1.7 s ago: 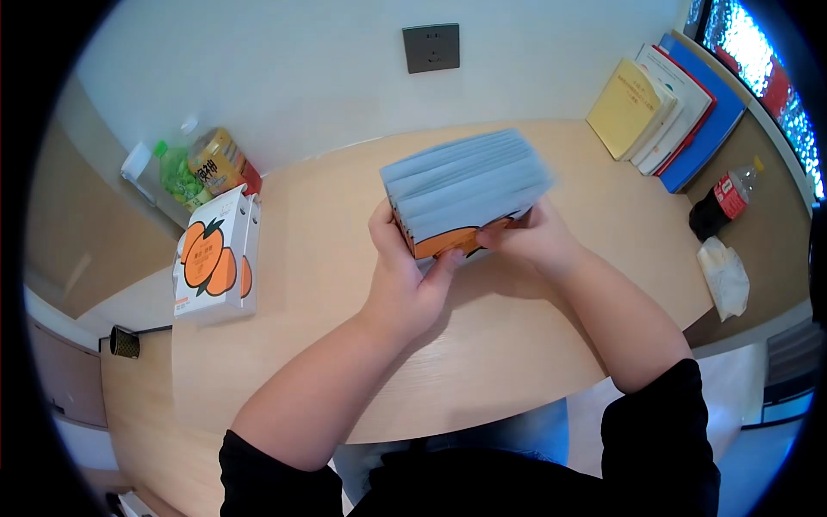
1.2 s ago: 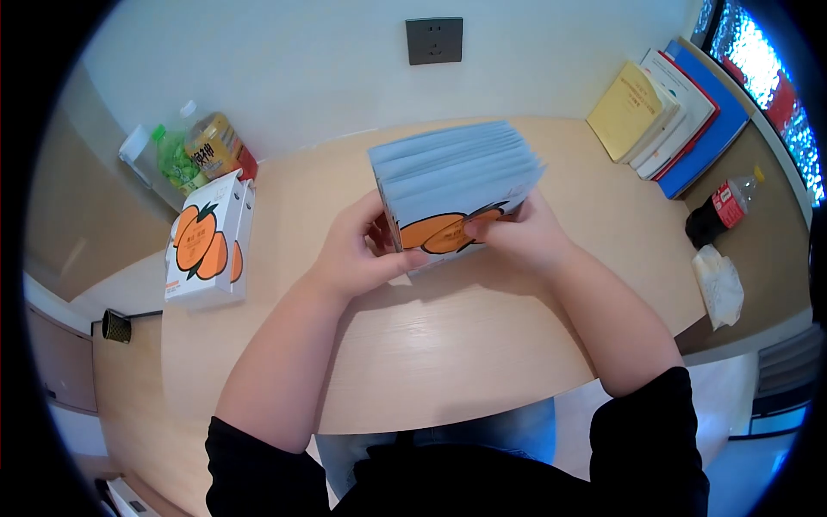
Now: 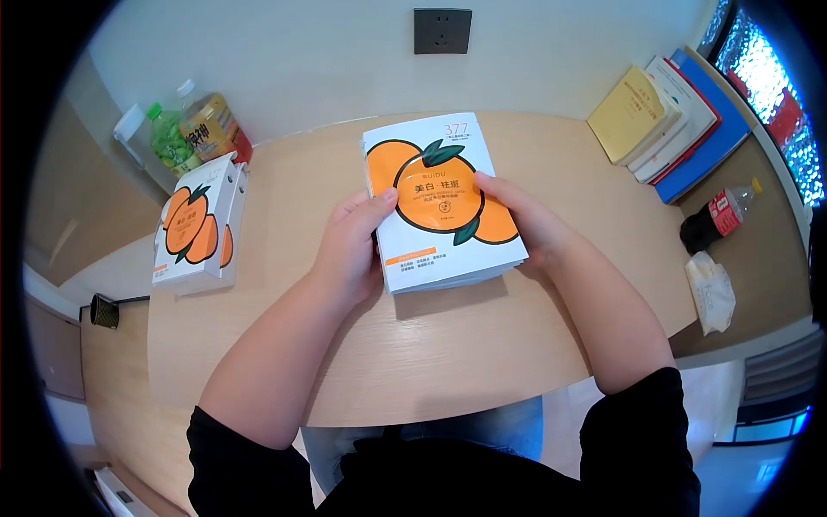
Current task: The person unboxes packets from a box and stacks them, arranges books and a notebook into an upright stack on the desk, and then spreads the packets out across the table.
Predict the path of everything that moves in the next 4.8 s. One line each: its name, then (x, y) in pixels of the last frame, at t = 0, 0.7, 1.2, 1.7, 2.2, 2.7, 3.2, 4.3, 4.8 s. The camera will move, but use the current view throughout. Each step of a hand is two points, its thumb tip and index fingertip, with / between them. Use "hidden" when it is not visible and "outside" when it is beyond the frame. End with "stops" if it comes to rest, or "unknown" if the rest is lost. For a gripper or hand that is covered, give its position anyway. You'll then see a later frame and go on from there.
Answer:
stack of orange-print packets: (442, 200) (440, 205) (438, 201) (437, 204) (430, 188) (435, 190) (436, 195) (429, 177) (314, 146)
left hand: (391, 188)/(409, 197) (392, 188)/(416, 199) (395, 178)/(415, 190) (388, 179)/(418, 189) (384, 206)/(384, 158) (394, 229)/(387, 163) (394, 230)/(395, 176) (384, 174)/(405, 187) (264, 164)/(284, 168)
right hand: (473, 171)/(452, 191) (466, 181)/(448, 201) (464, 182)/(469, 200) (468, 183)/(487, 195) (470, 199)/(472, 187) (454, 226)/(453, 173) (460, 229)/(451, 212) (452, 166)/(439, 179) (331, 139)/(348, 158)

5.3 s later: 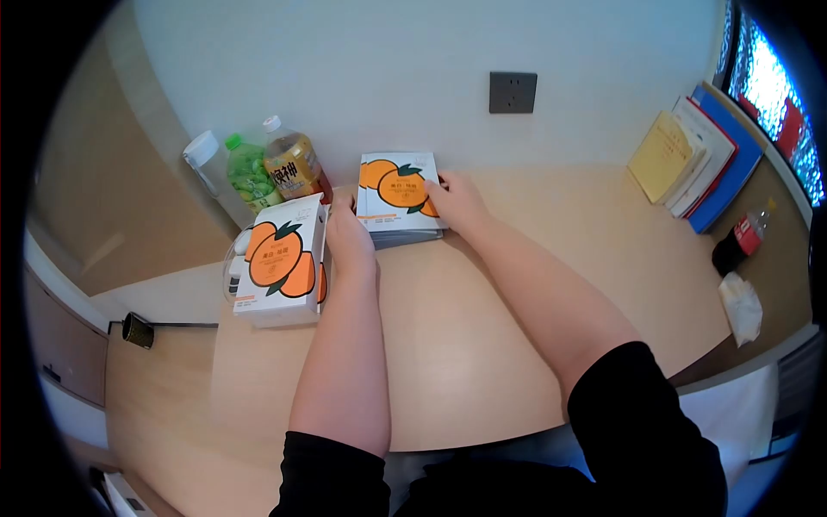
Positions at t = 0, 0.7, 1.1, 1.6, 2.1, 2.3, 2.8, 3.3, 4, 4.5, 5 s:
left hand: (342, 196)/(364, 194) (357, 195)/(353, 175) (371, 189)/(370, 181) (369, 193)/(373, 196) (373, 194)/(374, 205) (378, 192)/(385, 210) (343, 188)/(369, 186) (329, 192)/(357, 183) (356, 187)/(379, 185) (419, 198)/(404, 171) (424, 205)/(411, 182)
right hand: (425, 183)/(430, 187) (413, 174)/(403, 187) (411, 170)/(399, 187) (418, 166)/(408, 166) (432, 161)/(421, 161) (433, 162)/(421, 162) (436, 157)/(416, 165) (430, 163)/(423, 170) (418, 187)/(418, 165) (420, 173)/(412, 153) (417, 189)/(410, 180)

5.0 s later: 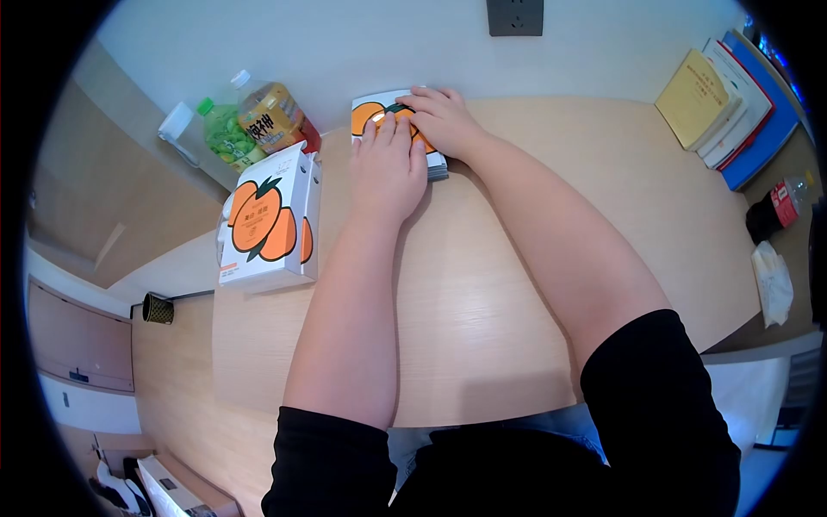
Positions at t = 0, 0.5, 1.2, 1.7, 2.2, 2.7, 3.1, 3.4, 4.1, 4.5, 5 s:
left hand: (416, 141)/(401, 117) (437, 168)/(405, 117) (348, 127)/(359, 130) (409, 153)/(365, 128) (420, 187)/(368, 130) (412, 185)/(357, 129) (421, 184)/(367, 118) (426, 177)/(365, 116) (425, 184)/(365, 114) (488, 202)/(492, 134) (562, 249)/(587, 205)
right hand: (412, 125)/(404, 117) (430, 102)/(417, 87) (427, 92)/(408, 99) (422, 91)/(408, 102) (419, 93)/(407, 101) (420, 95)/(409, 103) (424, 93)/(413, 100) (435, 93)/(424, 94) (460, 100)/(465, 94) (683, 145)/(695, 140) (694, 126)/(716, 133)

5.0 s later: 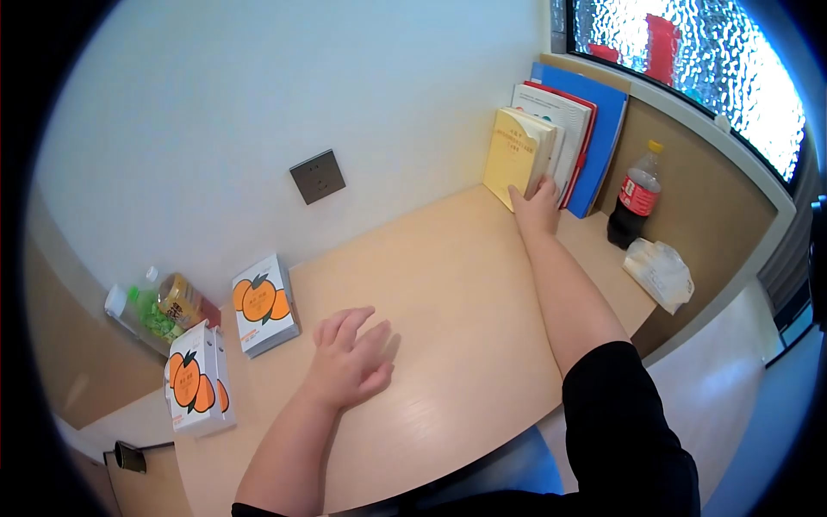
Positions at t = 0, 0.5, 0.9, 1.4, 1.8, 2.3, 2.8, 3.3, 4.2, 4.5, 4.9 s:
yellow book: (512, 159) (514, 158) (514, 159) (520, 166) (345, 290) (321, 310) (336, 336) (299, 312) (290, 311) stops
cream book with red characters: hidden hidden hidden (397, 181) (397, 181) (482, 166) (497, 159) (500, 162) (423, 268) (423, 268) (400, 287)
plain white notebook: (547, 158) (547, 158) (547, 158) (547, 158) (547, 158) (547, 158) (547, 158) (547, 158) (504, 159) (494, 182) (459, 276)
white book with blue cloud illustration: (563, 123) (563, 123) (563, 123) (563, 123) (563, 123) (563, 123) (563, 123) (563, 123) (563, 123) (563, 123) (540, 145)
left hand: (384, 367)/(386, 329) (384, 361)/(384, 330) (397, 369)/(395, 349) (411, 377)/(417, 347) (390, 363)/(373, 313) (392, 368)/(385, 326) (418, 382)/(410, 340) (358, 356)/(353, 326) (384, 358)/(366, 312) (386, 357)/(365, 309) (390, 356)/(376, 314)
right hand: (513, 188)/(542, 178) (525, 193)/(537, 188) (523, 192)/(535, 189) (535, 193)/(542, 184) (470, 211)/(471, 210) (519, 194)/(547, 189) (521, 191)/(540, 185) (524, 188)/(532, 186) (531, 186)/(540, 184) (544, 185)/(540, 183) (539, 181)/(560, 179)

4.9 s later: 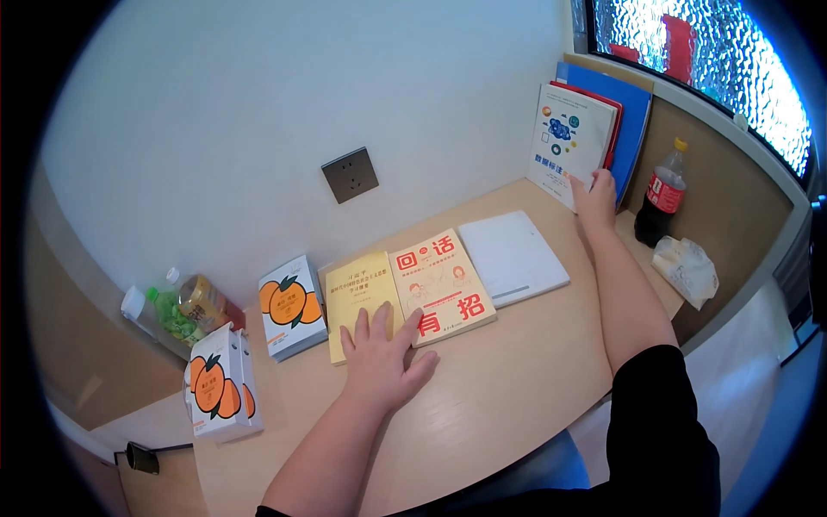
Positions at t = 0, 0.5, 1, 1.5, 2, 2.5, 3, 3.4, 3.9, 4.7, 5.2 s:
cream book with red characters: (442, 286) (470, 307) stops
white book with blue cloud illustration: (570, 145) (570, 146) (572, 144) (459, 192) (396, 282) (394, 284) (373, 293) (371, 294) (364, 298) stops
blue and white Python book: hidden hidden (538, 166) (538, 166) (572, 146) (572, 151) (485, 239) (489, 249) stops
red notebook: (614, 133) (614, 133) (614, 133) (614, 133) (614, 133) (614, 133) (614, 133) (579, 139) (567, 142) (590, 214) (591, 219)
left hand: (430, 357)/(415, 314) (420, 351)/(417, 315) (419, 351)/(416, 316) (422, 348)/(384, 294) (413, 353)/(400, 322) (411, 346)/(398, 312) (395, 353)/(371, 321) (403, 351)/(390, 312) (405, 353)/(398, 310) (416, 352)/(400, 323) (468, 300)/(413, 267)
right hand: (570, 180)/(589, 178) (574, 185)/(593, 184) (594, 175)/(600, 168) (511, 217)/(497, 213) (584, 183)/(599, 179) (572, 183)/(577, 177) (538, 256)/(539, 261) (584, 186)/(593, 184) (575, 178)/(581, 176) (622, 196)/(621, 194) (623, 202)/(621, 196)

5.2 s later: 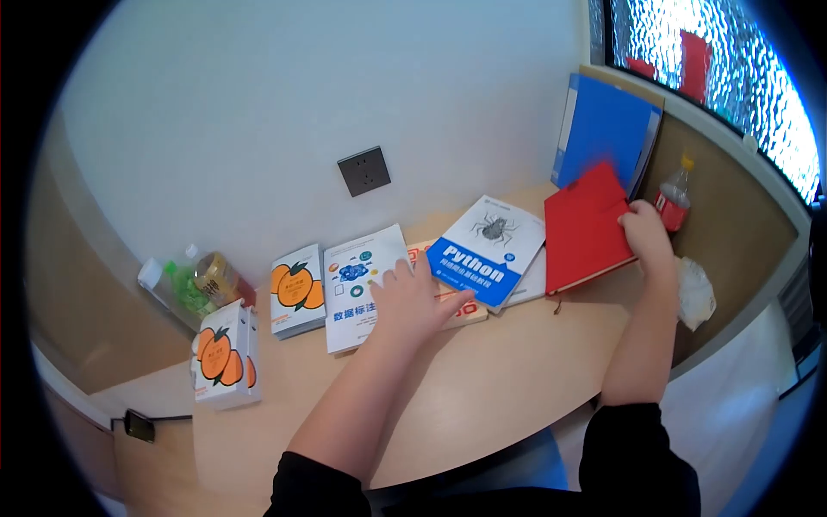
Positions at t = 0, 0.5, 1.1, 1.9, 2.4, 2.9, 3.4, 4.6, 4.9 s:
blue and white Python book: (487, 251) (490, 258) (457, 272) (449, 257) stops
red notebook: (588, 230) (580, 222) (537, 226) (530, 238) stops
left hand: (462, 296)/(415, 262) (473, 309)/(449, 265) (461, 322)/(445, 298) (470, 323)/(455, 273) (485, 335)/(474, 310) unknown
right hand: (624, 216)/(624, 210) (617, 211)/(613, 206) (586, 218)/(577, 208) (591, 211)/(593, 205) (593, 213)/(593, 205) (594, 221)/(592, 220) (580, 247)/(586, 241) stops

